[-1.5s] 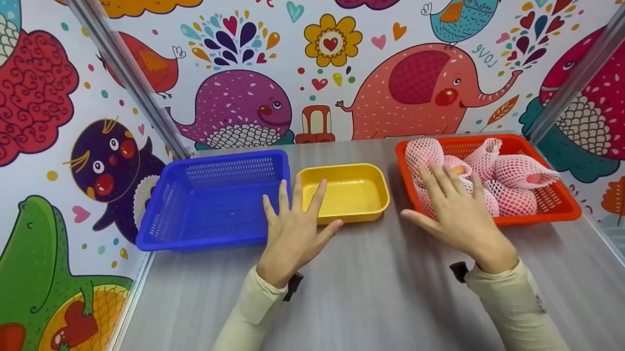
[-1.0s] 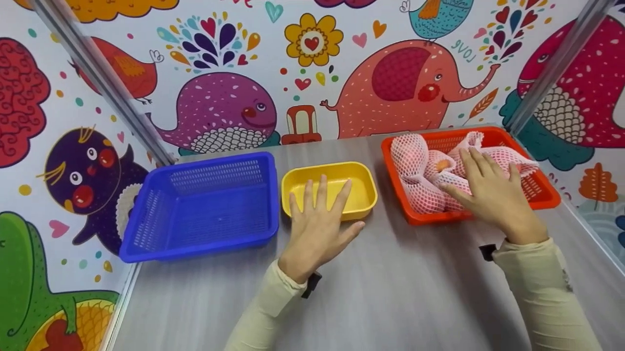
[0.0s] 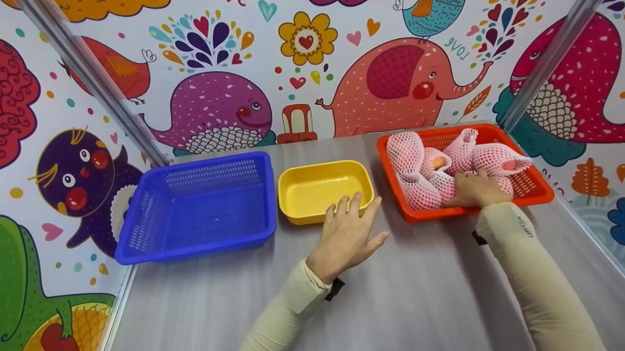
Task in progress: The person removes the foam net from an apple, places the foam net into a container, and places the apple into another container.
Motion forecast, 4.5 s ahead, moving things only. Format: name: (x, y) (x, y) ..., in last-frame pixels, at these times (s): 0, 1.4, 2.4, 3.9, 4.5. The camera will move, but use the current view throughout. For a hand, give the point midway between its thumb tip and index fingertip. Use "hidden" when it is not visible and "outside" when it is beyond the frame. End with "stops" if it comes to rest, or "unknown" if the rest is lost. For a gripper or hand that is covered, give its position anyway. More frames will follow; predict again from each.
red apple: (450, 188) (398, 201) (342, 257) (355, 221) (344, 235)
white foam net: (446, 187) (389, 201) (335, 258) (347, 221) (337, 234)
left hand: (384, 220) (314, 215) (297, 238) (313, 241) (330, 243)
right hand: (447, 196) (394, 204) (343, 254) (355, 222) (344, 232)

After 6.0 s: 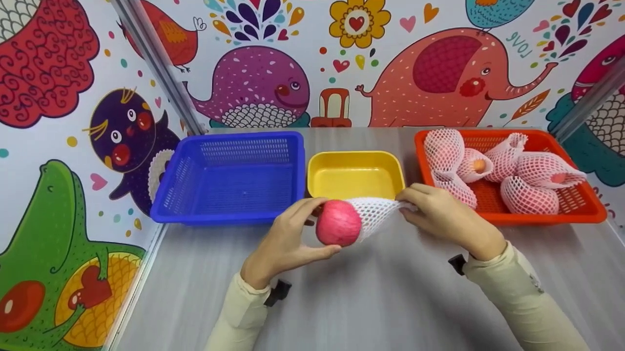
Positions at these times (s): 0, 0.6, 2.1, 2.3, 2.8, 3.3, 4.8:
red apple: (339, 223) (324, 247) (313, 235) (293, 205) (282, 186) (282, 197) (305, 184)
white foam net: (372, 214) (353, 166) (341, 169) stops
left hand: (338, 230) (326, 239) (320, 225) (298, 200) (280, 188) (276, 200) (313, 231)
right hand: (397, 212) (371, 167) (400, 220) (400, 226) (401, 236) stops

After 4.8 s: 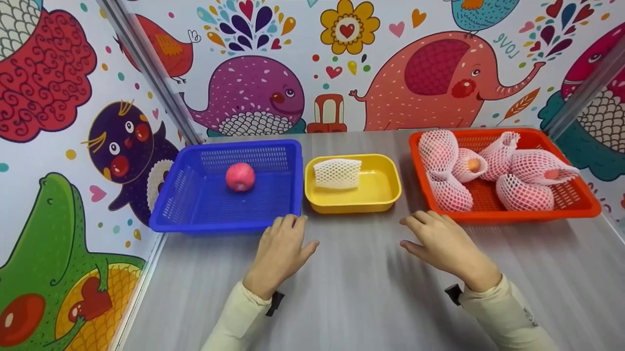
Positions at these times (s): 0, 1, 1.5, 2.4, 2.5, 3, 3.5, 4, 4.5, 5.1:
red apple: (535, 167) (535, 167) (535, 167) (532, 164) (533, 162) (534, 161) (521, 165) (442, 180) (388, 206) (367, 252)
white foam net: (540, 167) (540, 167) (540, 167) (529, 162) (529, 161) (532, 159) (519, 164) (438, 180) (384, 206) (364, 252)
left hand: (311, 235) (386, 229) (388, 235) (376, 237) (375, 237) (372, 239) (368, 240) (346, 241) (324, 242) (325, 246)
right hand: (402, 237) (462, 223) (508, 175) (531, 171) (534, 170) (535, 162) (521, 173) (441, 185) (386, 211) (367, 254)

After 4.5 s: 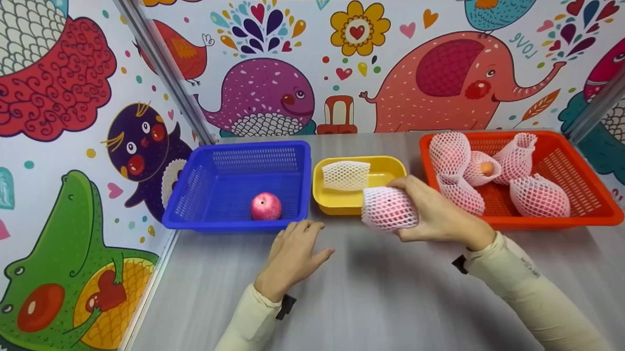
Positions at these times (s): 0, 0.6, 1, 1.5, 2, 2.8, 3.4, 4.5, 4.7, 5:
red apple: (393, 209) (372, 255) (374, 257) (373, 256) (384, 241) (378, 236) (357, 238) (305, 234) (299, 235) (293, 239)
white foam net: (389, 209) (369, 255) (371, 257) (369, 256) (379, 241) (372, 237) (363, 239) (358, 191) (350, 183) (348, 192)
left hand: (329, 243) (330, 247) (331, 248) (332, 250) (330, 246) (358, 247) (351, 252) (303, 241) (297, 243) (291, 245)
right hand: (392, 213) (373, 257) (375, 259) (373, 261) (381, 244) (375, 239) (373, 242) (378, 189) (365, 184) (362, 191)

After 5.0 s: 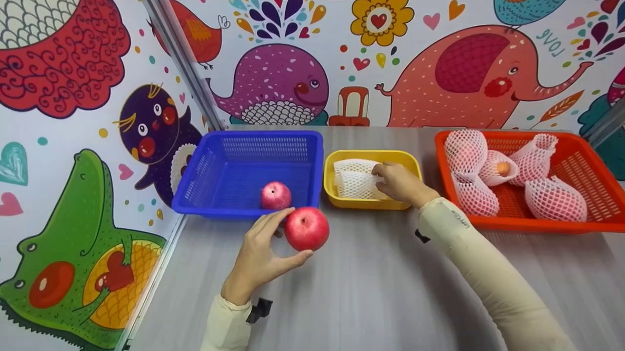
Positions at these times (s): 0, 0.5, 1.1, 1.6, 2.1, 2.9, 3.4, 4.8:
red apple: (307, 229) (310, 227) (307, 216) (296, 164) (297, 174) (298, 180) stops
left hand: (303, 235) (306, 233) (302, 223) (293, 171) (293, 181) (311, 195) (330, 220) (423, 235)
right hand: (373, 185) (391, 197) (411, 237) (408, 249) (411, 261) (420, 252) (427, 237) (534, 205)

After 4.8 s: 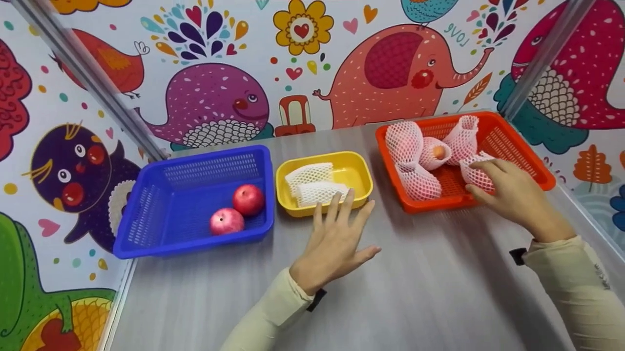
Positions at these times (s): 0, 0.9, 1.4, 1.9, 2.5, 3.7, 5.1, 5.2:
red apple: (482, 175) (482, 170) (445, 169) (370, 207) (342, 239) (338, 253) (351, 223) (352, 223)
white foam net: (479, 173) (477, 169) (439, 168) (363, 209) (336, 241) (331, 257) (344, 226) (346, 226)
left hand: (377, 230) (389, 244) (349, 233) (292, 237) (286, 243) (288, 251) (329, 236) (330, 233)
right hand: (468, 182) (483, 175) (446, 177) (373, 213) (345, 246) (341, 255) (349, 227) (349, 226)

